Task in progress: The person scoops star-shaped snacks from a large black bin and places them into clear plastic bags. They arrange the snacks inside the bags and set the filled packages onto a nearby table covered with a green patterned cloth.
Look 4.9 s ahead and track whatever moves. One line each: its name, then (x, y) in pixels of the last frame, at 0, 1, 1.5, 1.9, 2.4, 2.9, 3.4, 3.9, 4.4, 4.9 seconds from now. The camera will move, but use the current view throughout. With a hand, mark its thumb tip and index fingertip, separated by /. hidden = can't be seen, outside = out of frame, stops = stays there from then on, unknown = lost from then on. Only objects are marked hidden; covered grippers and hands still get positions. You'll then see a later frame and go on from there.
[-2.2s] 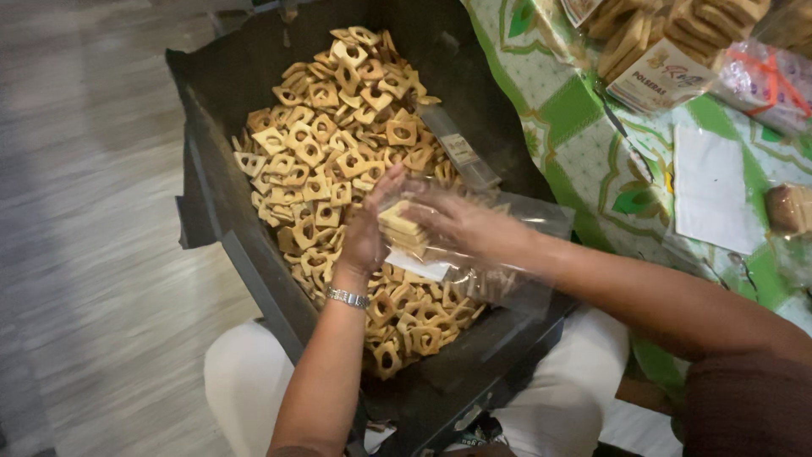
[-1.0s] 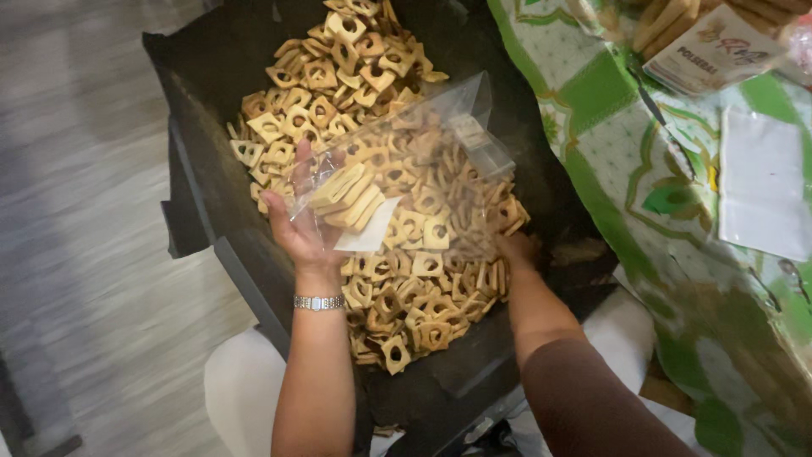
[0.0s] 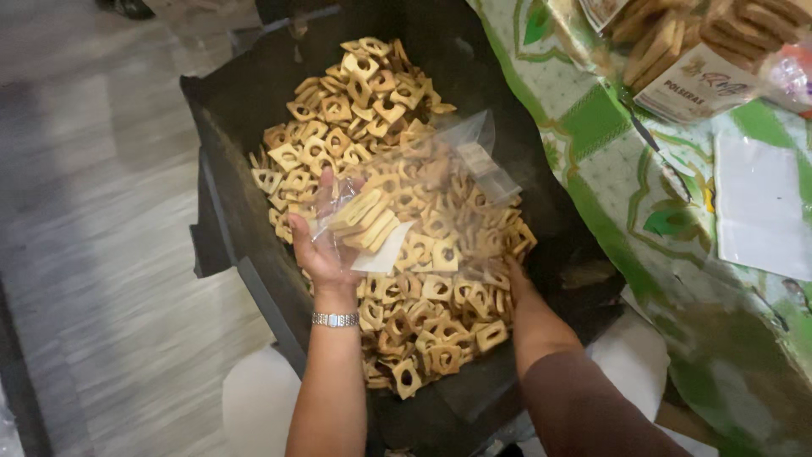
clear plastic bag with white label and stacked biscuits: (403, 201) (389, 194) (395, 197) (395, 193) (392, 191) (389, 188) stops
right hand: (501, 245)/(499, 256) (393, 225)/(406, 208) (484, 211)/(480, 207) (471, 233)/(471, 233) (394, 256)/(393, 246) (460, 213)/(462, 202) (458, 222)/(457, 206) (434, 255)/(432, 240) (404, 247)/(398, 240) (391, 242)/(403, 239)

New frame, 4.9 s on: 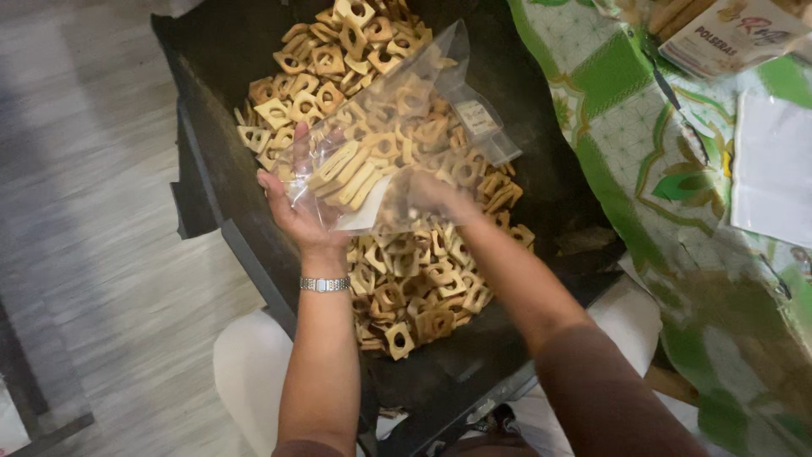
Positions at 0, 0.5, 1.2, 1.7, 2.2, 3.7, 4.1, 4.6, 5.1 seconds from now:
clear plastic bag with white label and stacked biscuits: (384, 146) (400, 152) (429, 165) (447, 192) (490, 236) (381, 131) (381, 133) (386, 131) (390, 137)
small stack of golden square biscuits with holes: hidden (462, 175) (569, 147) (511, 197) (441, 197) hidden hidden hidden hidden
small stack of pale square biscuits with holes: hidden hidden hidden hidden hidden hidden hidden (410, 190) (467, 164)
left hand: (257, 178)/(304, 128) (271, 178)/(311, 127) (287, 190)/(325, 123) (354, 224)/(355, 128) (408, 228)/(420, 148) (263, 173)/(296, 125) (258, 174)/(290, 126) (265, 173)/(296, 124) (272, 171)/(303, 124)
right hand: (388, 207)/(401, 204) (479, 188)/(474, 165) (587, 177)/(589, 129) (540, 210)/(520, 170) (500, 195)/(476, 178) (363, 213)/(365, 200) (374, 210)/(379, 191) (418, 192)/(421, 189) (401, 211)/(409, 195)

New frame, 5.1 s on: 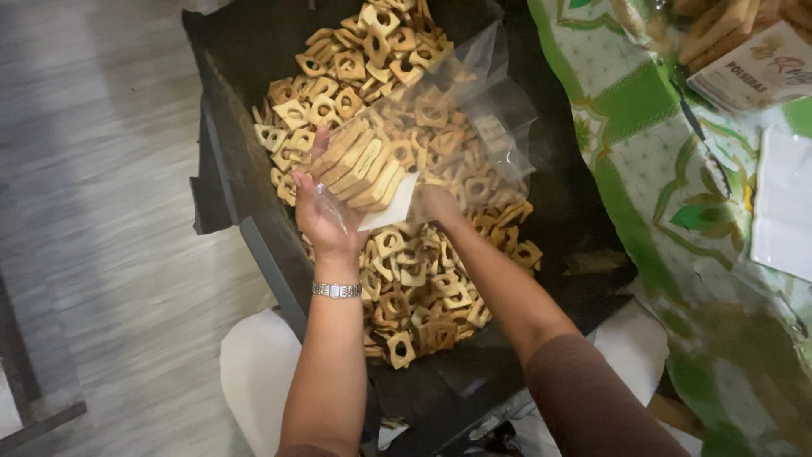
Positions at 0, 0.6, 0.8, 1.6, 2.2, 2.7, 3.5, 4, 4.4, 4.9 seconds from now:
clear plastic bag with white label and stacked biscuits: (412, 146) (437, 166) (436, 175) (519, 252) (513, 239) (513, 229) (531, 252) (428, 142) (433, 136) (434, 153)
small stack of pale square biscuits with holes: (482, 175) (668, 111) (583, 173) (474, 214) (447, 188) hidden hidden hidden hidden hidden
left hand: (293, 174)/(326, 128) (298, 183)/(331, 126) (310, 188)/(345, 132) (419, 258)/(436, 169) (407, 207)/(437, 158) (405, 179)/(447, 172) (453, 213)/(463, 175) (310, 162)/(365, 135) (312, 152)/(363, 128) (313, 160)/(368, 140)
right hand: (409, 216)/(418, 201) (666, 129)/(690, 85) (613, 179)/(623, 136) (517, 214)/(500, 199) (522, 241)/(505, 197) (537, 224)/(517, 213) (494, 231)/(485, 203) (540, 156)/(528, 156) (470, 183)/(473, 165) (649, 115)/(651, 95)

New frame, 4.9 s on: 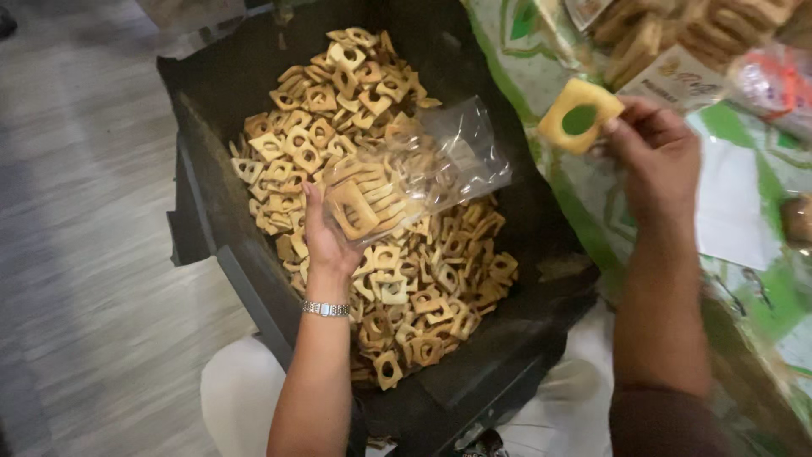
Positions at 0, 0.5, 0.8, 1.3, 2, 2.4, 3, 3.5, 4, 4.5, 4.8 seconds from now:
clear plastic bag with white label and stacked biscuits: (409, 178) (482, 246) (488, 254) (451, 204) (467, 231) (488, 249) (496, 256) (501, 261) (505, 277) stops
single square biscuit with a hole: (579, 117) (435, 248) (426, 249) hidden hidden hidden hidden hidden hidden hidden hidden
left hand: (302, 188)/(350, 169) (390, 200)/(422, 196) (418, 217)/(431, 197) (345, 207)/(410, 182) (379, 253)/(406, 178) (404, 275)/(413, 176) (411, 269)/(411, 172) (427, 287)/(413, 170) (433, 296)/(432, 178) (436, 297)/(447, 194) (429, 291)/(444, 196)
right hand: (585, 140)/(585, 124) (463, 240)/(461, 234) (471, 229)/(464, 228) (505, 227)/(476, 231) (500, 287)/(452, 251) (499, 259)/(460, 225) (479, 294)/(438, 263) (479, 287)/(450, 272) (455, 311)/(420, 267) (451, 309)/(421, 268) (445, 310)/(410, 263)

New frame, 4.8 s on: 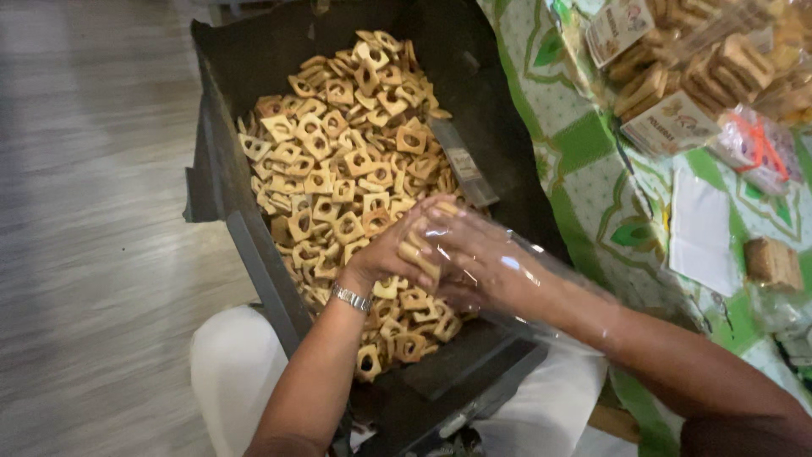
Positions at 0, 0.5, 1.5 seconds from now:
clear plastic bag with white label and stacked biscuits: (501, 273) (433, 186) (410, 154)
left hand: (426, 280)/(447, 194) (352, 218)/(360, 204) (330, 208)/(341, 180)
right hand: (440, 298)/(416, 249) (535, 158)/(528, 156) (333, 265)/(344, 252)

